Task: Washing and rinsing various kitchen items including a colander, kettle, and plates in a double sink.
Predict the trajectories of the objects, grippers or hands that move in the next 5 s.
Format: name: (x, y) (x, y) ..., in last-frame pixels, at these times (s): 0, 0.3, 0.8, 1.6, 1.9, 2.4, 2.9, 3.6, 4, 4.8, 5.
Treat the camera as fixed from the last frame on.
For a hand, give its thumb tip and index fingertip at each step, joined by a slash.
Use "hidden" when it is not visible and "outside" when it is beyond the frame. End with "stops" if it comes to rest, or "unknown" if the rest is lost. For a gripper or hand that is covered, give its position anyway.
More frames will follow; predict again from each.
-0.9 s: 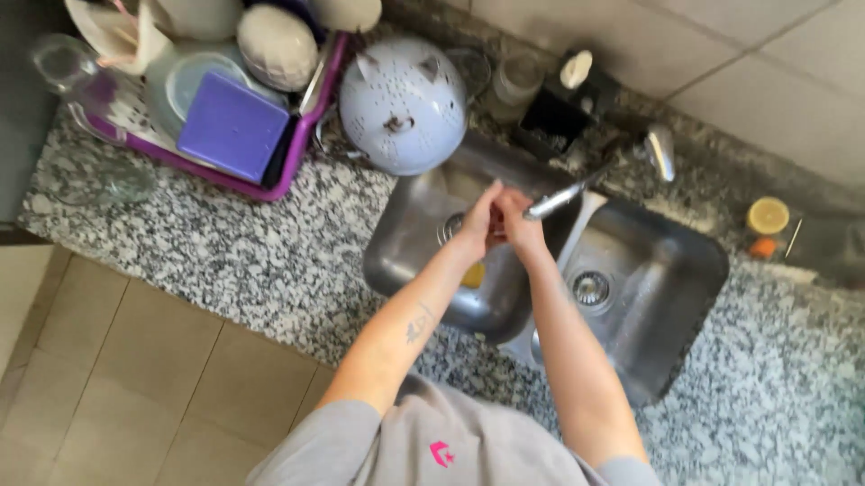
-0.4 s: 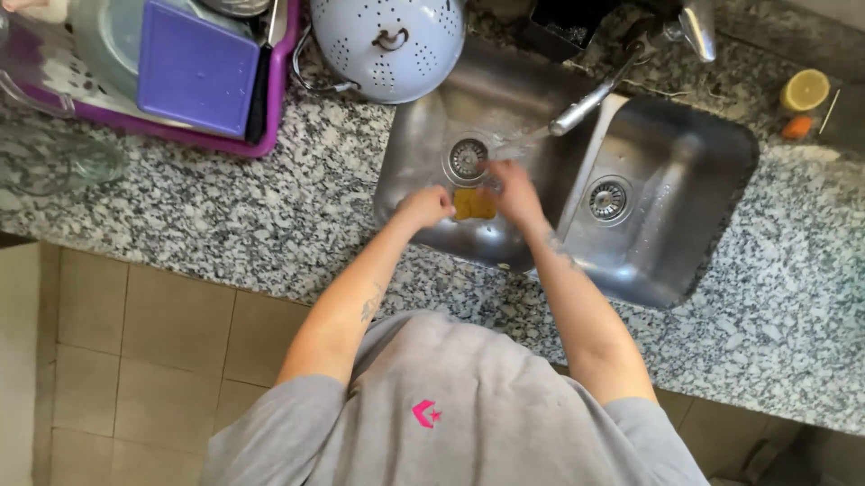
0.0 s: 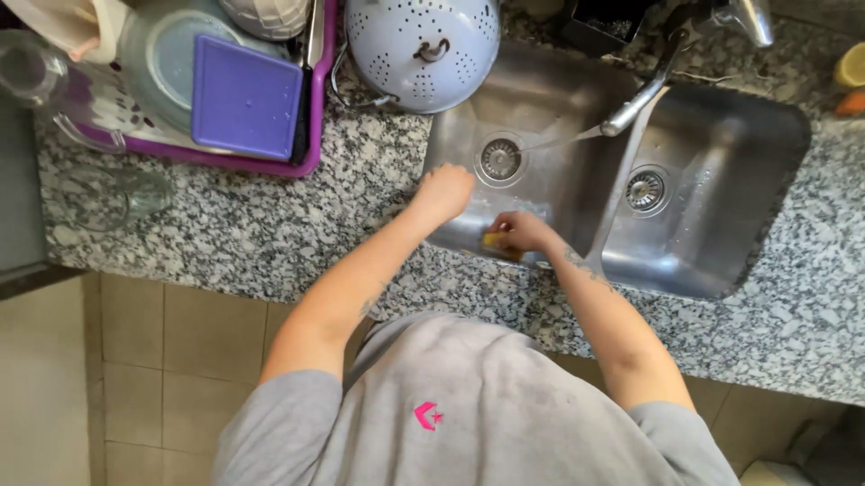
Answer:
yellow sponge: (497, 242) (477, 234) (430, 216) (437, 178) (524, 107) (542, 154) (562, 209) stops
left hand: (465, 195)/(463, 190) (451, 179)/(455, 175) (428, 162)/(430, 156) (430, 148)/(428, 148) (431, 145)/(428, 147) (440, 227)/(438, 230) (456, 233)/(453, 236) (497, 225)/(506, 224) (492, 173)/(497, 180) (473, 173)/(475, 180) (474, 173)/(476, 179)
right hand: (495, 244)/(490, 230) (434, 172)/(430, 168) (435, 212)/(430, 207) (436, 191)/(435, 161) (526, 109)/(533, 92) (541, 226)/(545, 212) (539, 257)/(538, 252) (549, 258)/(541, 247) (495, 184)/(504, 172) (502, 177)/(498, 174) (506, 177)/(498, 164)

